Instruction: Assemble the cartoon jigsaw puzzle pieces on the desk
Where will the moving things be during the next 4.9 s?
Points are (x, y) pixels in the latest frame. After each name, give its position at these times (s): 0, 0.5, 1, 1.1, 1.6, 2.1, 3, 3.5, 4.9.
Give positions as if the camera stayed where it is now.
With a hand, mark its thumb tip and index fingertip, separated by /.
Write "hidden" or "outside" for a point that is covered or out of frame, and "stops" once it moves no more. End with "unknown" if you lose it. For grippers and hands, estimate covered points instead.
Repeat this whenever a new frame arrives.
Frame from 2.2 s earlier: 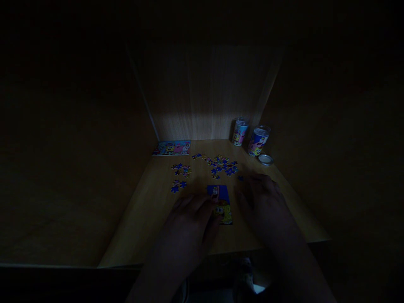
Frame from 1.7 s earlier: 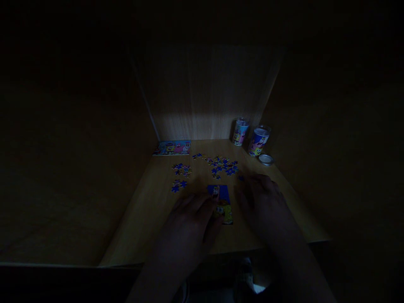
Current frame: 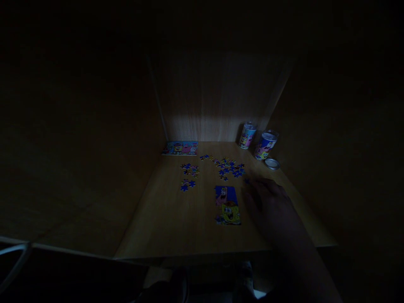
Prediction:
right hand: (248, 193)/(249, 184) (248, 192)/(248, 183) (247, 193)/(248, 184) (247, 193)/(248, 185) (248, 193)/(248, 184) (249, 192)/(248, 183) (234, 199)/(228, 190) (223, 210)/(217, 204) (225, 207)/(219, 200)

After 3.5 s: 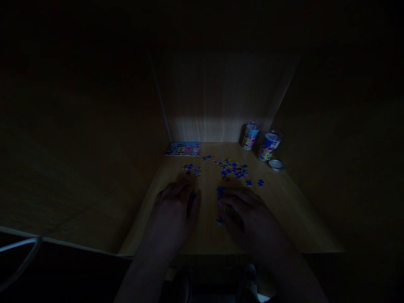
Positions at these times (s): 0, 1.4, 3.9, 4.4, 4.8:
left hand: (195, 197)/(195, 190) (194, 192)/(183, 172) (202, 197)/(205, 197) stops
right hand: (224, 211)/(218, 205) (226, 208)/(220, 201) (241, 164)/(244, 164) (247, 165)/(250, 165) unknown

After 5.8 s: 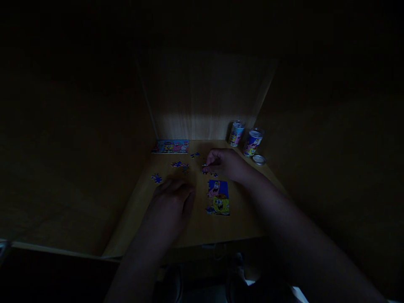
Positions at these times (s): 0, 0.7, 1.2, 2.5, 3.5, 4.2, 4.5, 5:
blue and yellow jigsaw piece: hidden (191, 190) (192, 189) hidden hidden (192, 193) (194, 195) (200, 193)
blue patterned jigsaw piece: (205, 168) (203, 177) stops
left hand: (191, 194)/(195, 196) (183, 193)/(192, 190) (187, 192)/(191, 188) (193, 197)/(191, 199) (187, 190)/(187, 193) (191, 195)/(190, 197) (191, 195)/(193, 198) (194, 194)/(202, 190)
right hand: (204, 169)/(208, 167) (213, 164)/(209, 165) (218, 163)/(211, 167) (218, 163)/(211, 166) (217, 169)/(206, 176) (216, 169)/(204, 174) (230, 170)/(221, 173) (230, 201)/(221, 204)

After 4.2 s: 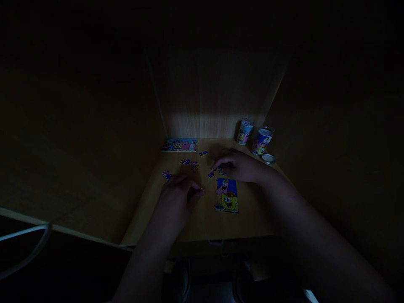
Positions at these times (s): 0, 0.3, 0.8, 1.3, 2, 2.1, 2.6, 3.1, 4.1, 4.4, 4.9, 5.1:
blue and yellow jigsaw piece: (201, 189) (203, 192) (209, 189) (210, 191) (214, 205) (214, 206) (212, 205) (213, 205) hidden hidden (208, 207) (208, 205)
left hand: (200, 192)/(199, 193) (200, 191)/(202, 194) (203, 190)/(210, 187) (207, 195)/(211, 193) (210, 202)/(214, 206) (211, 202)/(213, 206) (207, 193)/(208, 197) (209, 205)/(213, 202) (211, 209)/(213, 208) (209, 210)/(210, 208) (206, 202)/(213, 207) (203, 199)/(212, 198)
right hand: (224, 167)/(212, 171) (238, 168)/(229, 171) (239, 198)/(229, 201) (236, 207)/(225, 208) (238, 205)/(227, 207) (238, 205)/(227, 207) (238, 205)/(227, 206) (238, 205)/(227, 206) (230, 213)/(212, 211) stops

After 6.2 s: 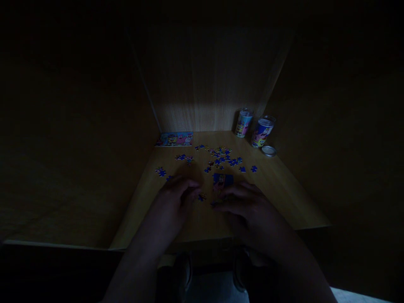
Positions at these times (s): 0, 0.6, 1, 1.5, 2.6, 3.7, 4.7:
blue multicolored jigsaw piece: (179, 157) (179, 157) (179, 157) (179, 157) hidden (209, 200) (212, 202)
left hand: (198, 191)/(201, 192) (202, 200)/(203, 198) (198, 195)/(202, 195) (189, 187)/(192, 184) (177, 198)/(191, 179) (200, 202)/(204, 206) (203, 201)/(208, 201)

